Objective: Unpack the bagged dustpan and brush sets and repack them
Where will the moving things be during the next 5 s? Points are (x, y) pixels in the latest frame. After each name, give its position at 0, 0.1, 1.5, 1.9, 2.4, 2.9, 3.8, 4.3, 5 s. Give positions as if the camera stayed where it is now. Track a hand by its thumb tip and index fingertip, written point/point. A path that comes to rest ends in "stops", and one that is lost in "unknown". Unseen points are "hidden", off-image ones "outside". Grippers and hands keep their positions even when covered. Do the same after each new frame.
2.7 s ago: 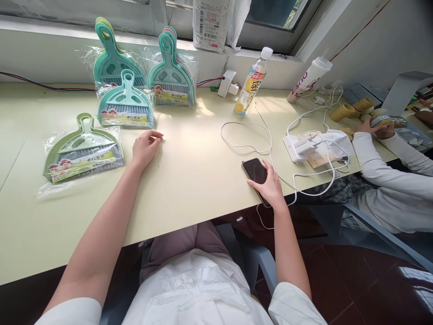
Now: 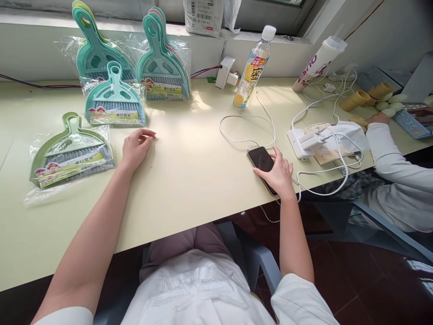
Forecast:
right hand: (254, 166)/(272, 148) (254, 166)/(270, 152) (281, 168)/(268, 171) (279, 168)/(267, 170) (278, 168)/(266, 170) (278, 168)/(266, 169) (297, 168)/(281, 169) (282, 177)/(282, 166) (290, 163)/(276, 158)

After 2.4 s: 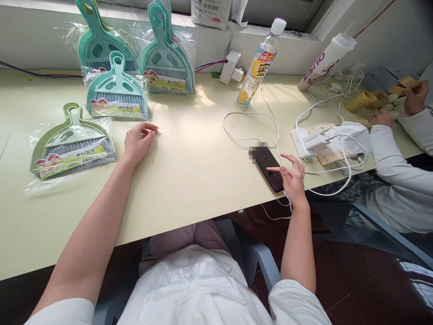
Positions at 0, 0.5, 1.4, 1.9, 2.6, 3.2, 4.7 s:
right hand: (281, 166)/(269, 168) (281, 167)/(268, 168) (301, 168)/(284, 168) (285, 176)/(285, 165) (294, 162)/(280, 157) (276, 149)/(264, 160) (273, 152)/(264, 159)

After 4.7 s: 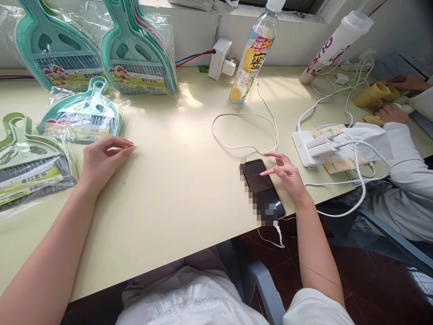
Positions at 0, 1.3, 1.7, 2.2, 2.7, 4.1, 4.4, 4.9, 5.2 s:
right hand: (273, 167)/(261, 173) (270, 185)/(265, 163) (275, 176)/(272, 155) (254, 181)/(272, 160) (243, 182)/(265, 173) (271, 197)/(259, 198) stops

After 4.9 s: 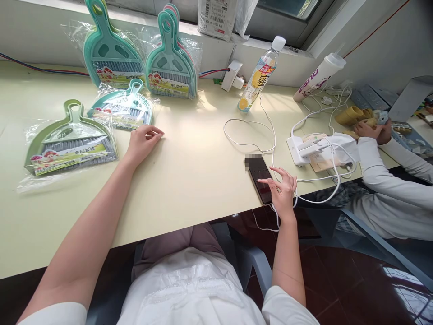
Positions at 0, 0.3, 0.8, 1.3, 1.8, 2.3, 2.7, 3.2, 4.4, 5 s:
black smartphone: (262, 180) (262, 180) (262, 180) (262, 180) (262, 180) (261, 180) (258, 177) (259, 150) stops
bagged teal dustpan set: (122, 107) (122, 107) (122, 107) (122, 107) (122, 107) (122, 107) (122, 107) (122, 107) (140, 118) (165, 136)
left hand: (161, 135)/(163, 136) (160, 136)/(163, 135) (160, 136)/(163, 136) (161, 135)/(163, 136) (161, 136)/(163, 135) (159, 136)/(163, 136) (159, 137)/(163, 137) (159, 137)/(162, 137) (161, 142)/(165, 130) (152, 137)/(142, 119)
right hand: (269, 179)/(259, 181) (269, 179)/(259, 181) (268, 180)/(258, 180) (268, 179)/(258, 181) (284, 180)/(298, 164) (259, 177)/(276, 162) (248, 173)/(266, 156) (251, 149)/(265, 140) (233, 134)/(230, 133) (188, 137)/(187, 127)

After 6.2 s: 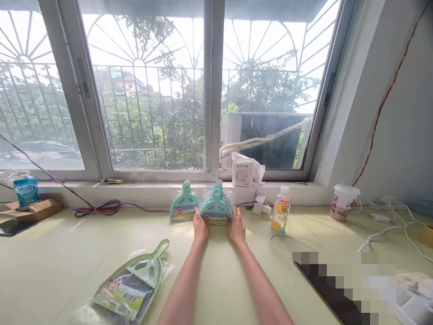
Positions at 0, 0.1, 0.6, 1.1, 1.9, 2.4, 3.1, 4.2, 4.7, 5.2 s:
light green dustpan: (132, 284) (132, 284) (132, 284) (132, 284) (133, 297) (217, 280) (211, 257) (217, 275) (240, 253) hidden
green brush with grey bristles: (135, 283) (135, 283) (135, 283) (135, 283) (139, 293) (218, 277) (214, 255) (221, 271) (242, 251) hidden
clear plastic bag: (127, 290) (127, 290) (127, 290) (127, 290) (130, 304) (217, 288) (213, 261) (176, 271) (146, 277) (146, 277)
colorful paper label: (119, 300) (119, 300) (119, 300) (119, 300) (125, 316) (216, 299) (216, 267) (232, 281) (253, 264) (246, 261)
left hand: (206, 216)/(201, 205) (207, 213)/(198, 204) (208, 214)/(203, 204) (206, 220)/(198, 209) (137, 265)/(131, 254) (210, 257)/(204, 258) (206, 250)/(200, 240) (199, 242)/(194, 237) (148, 256)/(122, 255) unknown
right hand: (228, 218)/(234, 207) (229, 215)/(236, 207) (232, 216)/(239, 208) (230, 224)/(234, 213) (233, 269)/(228, 259) unknown

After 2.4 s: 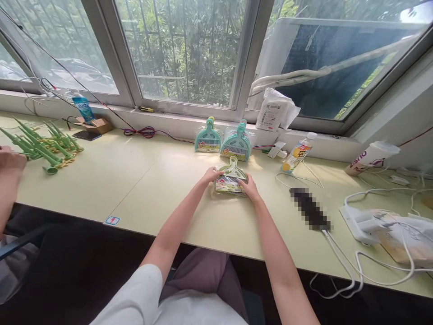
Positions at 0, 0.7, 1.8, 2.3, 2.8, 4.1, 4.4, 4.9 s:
light green dustpan: (231, 179) (229, 167) (232, 175) (249, 171) hidden hidden (224, 178) (225, 178)
green brush with grey bristles: (231, 180) (230, 168) (233, 176) (250, 171) hidden (254, 185) (257, 190) (257, 194)
clear plastic bag: (229, 183) (229, 170) (206, 167) (190, 162) stops
colorful paper label: (229, 186) (232, 172) (242, 178) (257, 176) (254, 173) (281, 184) stops
left hand: (224, 174)/(219, 174) (222, 168)/(218, 163) (217, 162)/(214, 159) (182, 164)/(165, 160) unknown

